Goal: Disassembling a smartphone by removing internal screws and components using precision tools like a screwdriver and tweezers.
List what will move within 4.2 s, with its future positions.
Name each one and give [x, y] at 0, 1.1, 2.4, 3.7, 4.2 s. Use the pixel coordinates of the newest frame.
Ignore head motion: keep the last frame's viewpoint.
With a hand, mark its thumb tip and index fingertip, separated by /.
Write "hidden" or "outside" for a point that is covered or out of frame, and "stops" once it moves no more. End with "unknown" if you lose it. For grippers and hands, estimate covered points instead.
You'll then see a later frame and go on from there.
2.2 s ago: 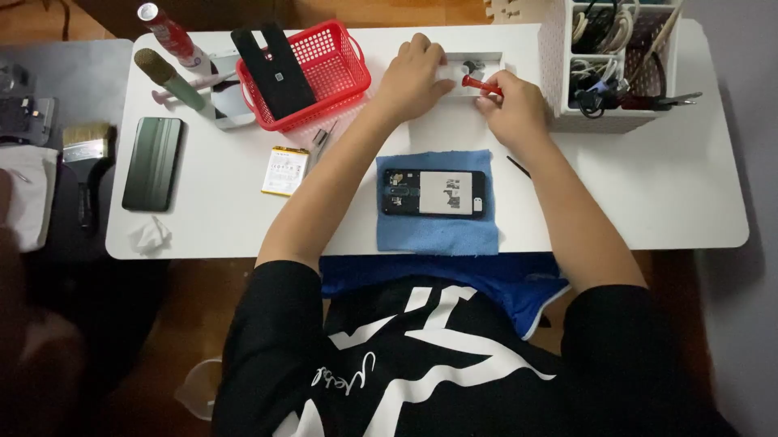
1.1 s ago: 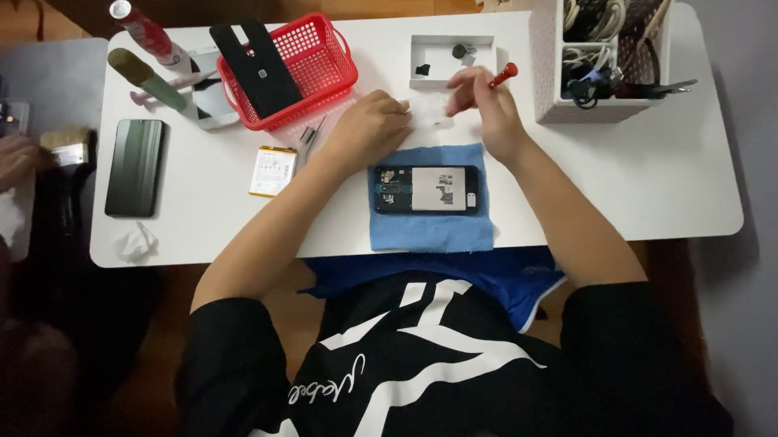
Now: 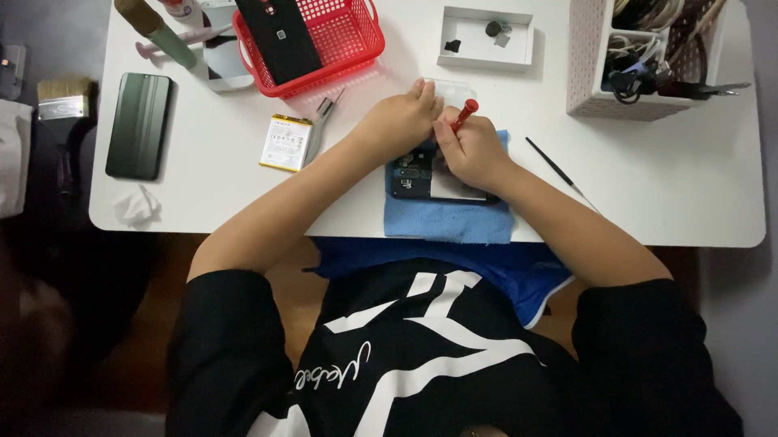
red precision screwdriver: [462, 118] [439, 133] [438, 132] [442, 138] [445, 126]
left hand: [426, 114]/[435, 102] [420, 124]/[432, 118] [416, 117]/[423, 118] [430, 92]/[434, 87] [429, 91]/[432, 92]
right hand: [441, 119]/[443, 140] [431, 140]/[430, 108] [432, 134]/[428, 114] [450, 126]/[443, 95] [442, 131]/[440, 97]

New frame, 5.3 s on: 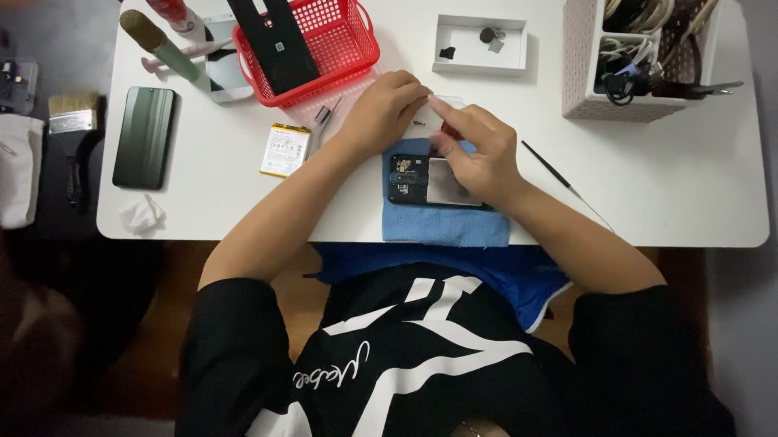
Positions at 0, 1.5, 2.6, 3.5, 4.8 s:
right hand: [433, 133]/[435, 101] [414, 149]/[421, 117] [424, 142]/[418, 115] [428, 142]/[417, 112] [422, 142]/[424, 112]

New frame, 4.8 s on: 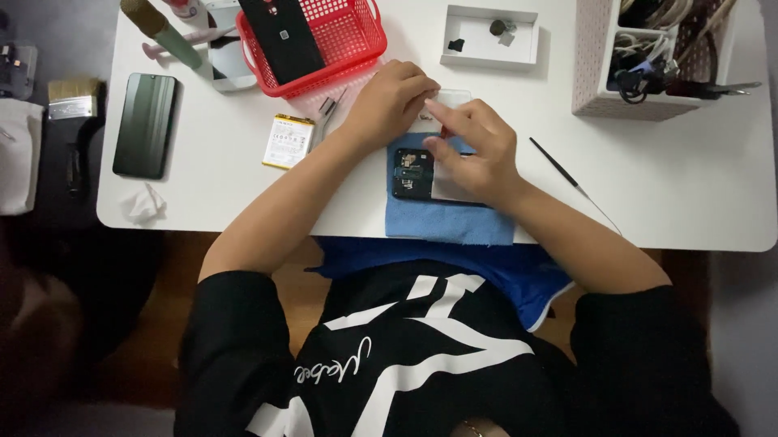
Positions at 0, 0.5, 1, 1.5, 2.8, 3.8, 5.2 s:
red precision screwdriver: [445, 131] [439, 138] [436, 143] [438, 142] [440, 133] [440, 137] [423, 125]
right hand: [428, 137]/[432, 105] [432, 138]/[427, 117] [442, 132]/[427, 114] [443, 131]/[431, 110] [428, 139]/[427, 110] [441, 130]/[434, 99] [415, 132]/[420, 107]

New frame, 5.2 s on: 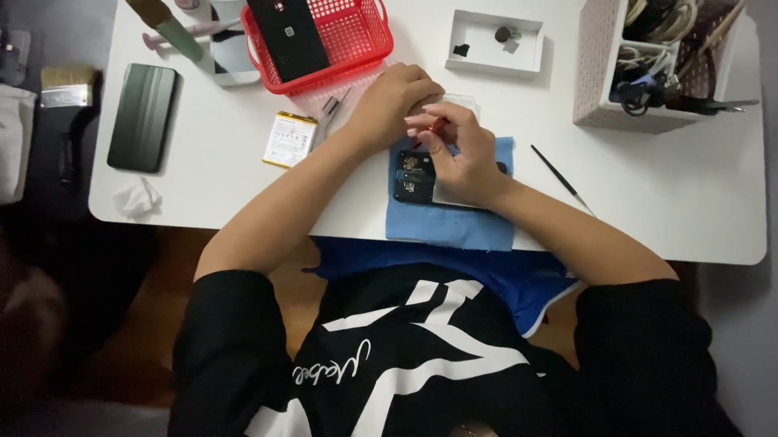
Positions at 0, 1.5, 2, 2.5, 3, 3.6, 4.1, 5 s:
red precision screwdriver: [429, 130] [404, 134] [407, 129] [414, 128] [411, 136] [408, 141] [412, 134] [415, 129]
right hand: [421, 136]/[428, 111] [390, 137]/[388, 109] [387, 140]/[392, 105] [404, 129]/[400, 102] [412, 132]/[398, 105] [389, 146]/[394, 113] [402, 134]/[400, 113] [404, 132]/[406, 100]

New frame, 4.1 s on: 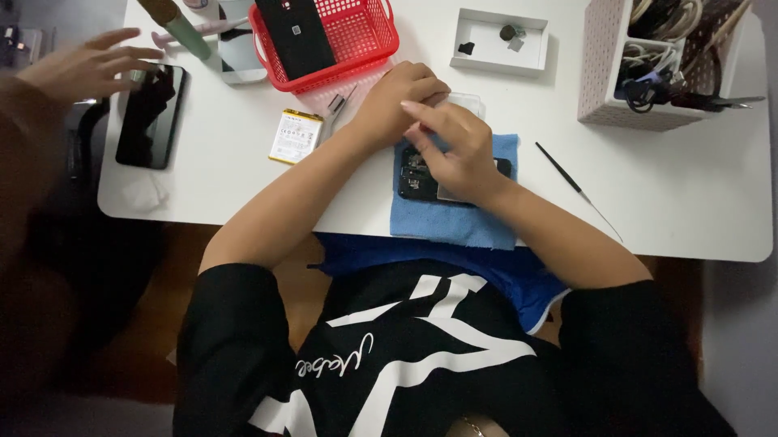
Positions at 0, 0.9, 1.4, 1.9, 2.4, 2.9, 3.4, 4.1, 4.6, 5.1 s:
red precision screwdriver: [418, 129] [421, 123] [423, 119] [433, 113] [410, 147] [408, 147] [408, 145] [408, 147] [447, 124] [419, 158]
left hand: [439, 95]/[443, 94] [440, 109]/[446, 95] [441, 105]/[437, 112] [440, 112]/[443, 97] [443, 94]/[444, 91] [443, 93]/[445, 90] [442, 93]/[446, 90] [442, 92]/[444, 90] [446, 94]/[446, 95] [442, 93]/[445, 89]
right hand: [408, 129]/[407, 107] [410, 127]/[413, 94] [413, 124]/[420, 84] [425, 115]/[440, 66] [410, 150]/[415, 150] [417, 152]/[416, 148] [411, 145]/[419, 145] [422, 151]/[419, 145] [449, 117]/[430, 127] [410, 151]/[410, 165]

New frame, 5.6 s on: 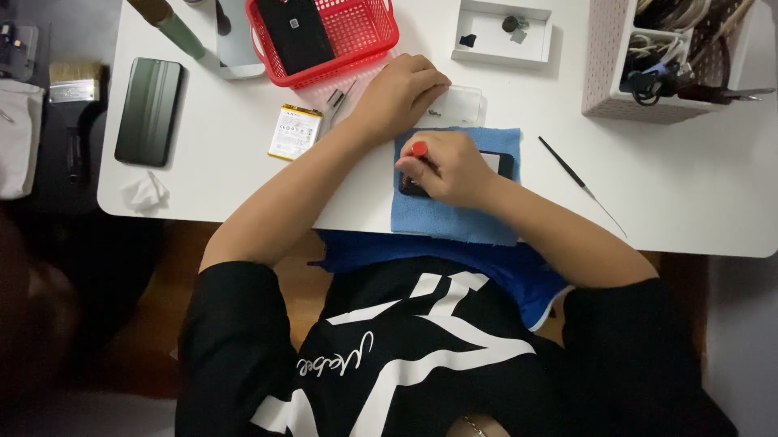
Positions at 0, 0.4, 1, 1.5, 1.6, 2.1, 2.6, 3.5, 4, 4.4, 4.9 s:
red precision screwdriver: [415, 158] [407, 171] [397, 193] [393, 199] [397, 191] [396, 188] hidden hidden hidden hidden [400, 190]
right hand: [400, 163]/[406, 165] [393, 185]/[384, 165] [383, 195]/[380, 177] [393, 186]/[373, 184] [403, 184]/[378, 166] [398, 185]/[379, 161] [381, 200]/[375, 175] [387, 194]/[378, 174] [391, 188]/[381, 173] [386, 193]/[377, 181] [403, 179]/[384, 161]

